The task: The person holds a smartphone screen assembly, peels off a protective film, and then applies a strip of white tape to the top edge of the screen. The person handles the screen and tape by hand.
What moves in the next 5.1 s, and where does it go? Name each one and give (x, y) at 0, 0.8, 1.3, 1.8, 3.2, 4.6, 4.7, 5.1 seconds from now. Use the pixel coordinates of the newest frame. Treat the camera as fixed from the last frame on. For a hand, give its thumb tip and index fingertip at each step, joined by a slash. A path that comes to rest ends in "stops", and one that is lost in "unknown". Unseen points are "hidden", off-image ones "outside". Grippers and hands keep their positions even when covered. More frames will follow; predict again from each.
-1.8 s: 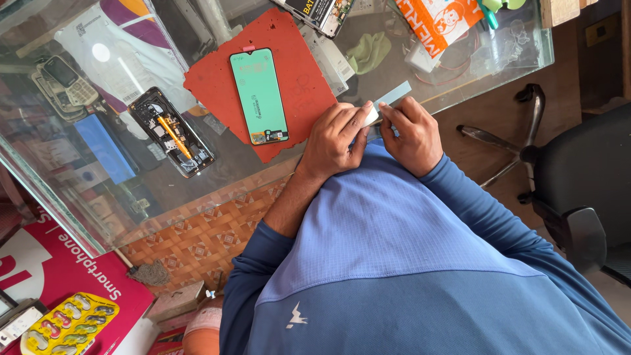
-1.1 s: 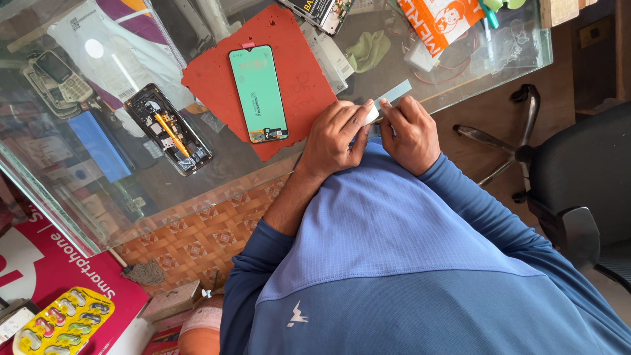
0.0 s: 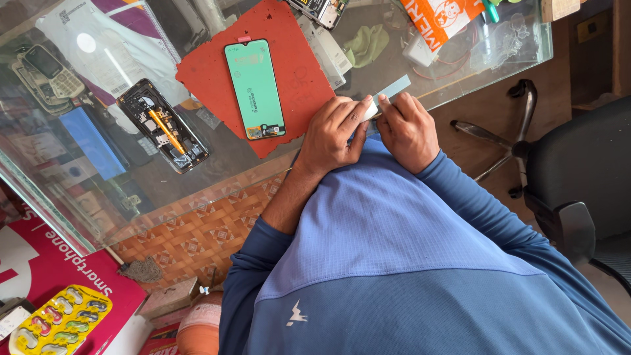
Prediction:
green-backed smartphone screen: (254, 90) (254, 90) (254, 90) (254, 90) (259, 86) (274, 88) (280, 77) (357, 89)
roll of white tape: (368, 110) (365, 113) (356, 121) (337, 102) (396, 14) stops
strip of white tape: (395, 87) (395, 87) (395, 87) (395, 87) (395, 87) (451, 92) (443, 83) (403, 32)
left hand: (366, 120)/(370, 94) (377, 117)/(370, 100) (372, 120)/(348, 119) (362, 94)/(330, 94) (294, 81)/(227, 63) (247, 82)/(215, 60) (261, 91)/(232, 65) (346, 125)/(330, 84)
right hand: (382, 117)/(380, 97) (427, 67)/(426, 64) (434, 60)/(432, 53) (412, 80)/(413, 66) (415, 87)/(422, 74) (429, 91)/(437, 81) (436, 81)/(444, 74) (428, 43)/(426, 43)

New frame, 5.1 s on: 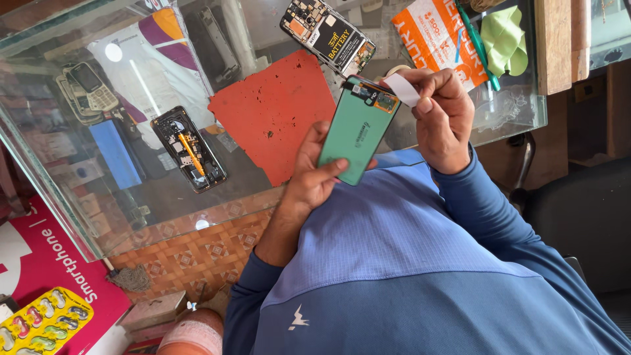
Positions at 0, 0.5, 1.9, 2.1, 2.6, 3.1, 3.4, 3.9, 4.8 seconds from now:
green-backed smartphone screen: (359, 130) (355, 154) (363, 154) (361, 152) (361, 157) (367, 164) (369, 166) (375, 172) (376, 170)
strip of white tape: (402, 90) (386, 102) (361, 140) (371, 140) (374, 137) (384, 131) (378, 124) (385, 123) (391, 127)
left hand: (347, 160)/(335, 122) (345, 134)/(338, 90) (357, 130)/(357, 132) (362, 132)/(358, 136) (358, 135)/(355, 138) (359, 140)/(359, 110) (371, 142)/(366, 114) (365, 128)/(364, 122) (371, 127)/(368, 123)
right hand: (422, 101)/(421, 100) (405, 115)/(409, 114) (399, 159)/(406, 119) (367, 150)/(388, 122) (390, 133)/(393, 127) (394, 118)/(402, 114) (396, 118)/(403, 115) (408, 123)/(411, 116) (415, 131)/(418, 122)

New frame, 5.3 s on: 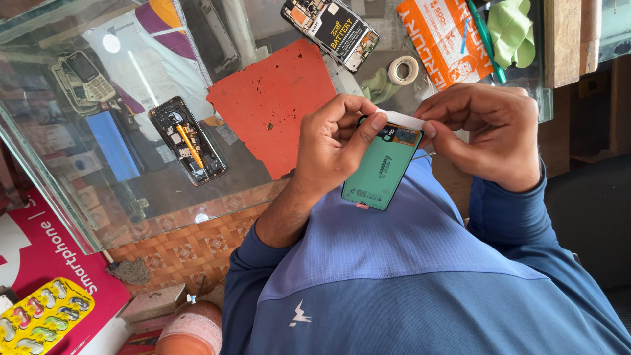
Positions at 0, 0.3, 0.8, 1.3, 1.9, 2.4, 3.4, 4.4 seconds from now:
strip of white tape: (402, 120) (405, 119) (397, 116) (398, 116) (394, 116) (394, 117) (376, 125) (389, 121)
left hand: (381, 119)/(376, 114) (381, 119)/(377, 116) (383, 123)/(378, 117) (375, 120)/(371, 115) (374, 125)/(368, 121) (372, 126)/(364, 122) (365, 129)/(357, 127) (368, 133)/(361, 130)
right hand: (429, 122)/(429, 115) (434, 131)/(422, 113) (410, 127)/(416, 112) (429, 121)/(422, 108) (414, 114)/(420, 113) (408, 122)/(426, 114) (419, 134)/(431, 128) (411, 119)/(418, 120)

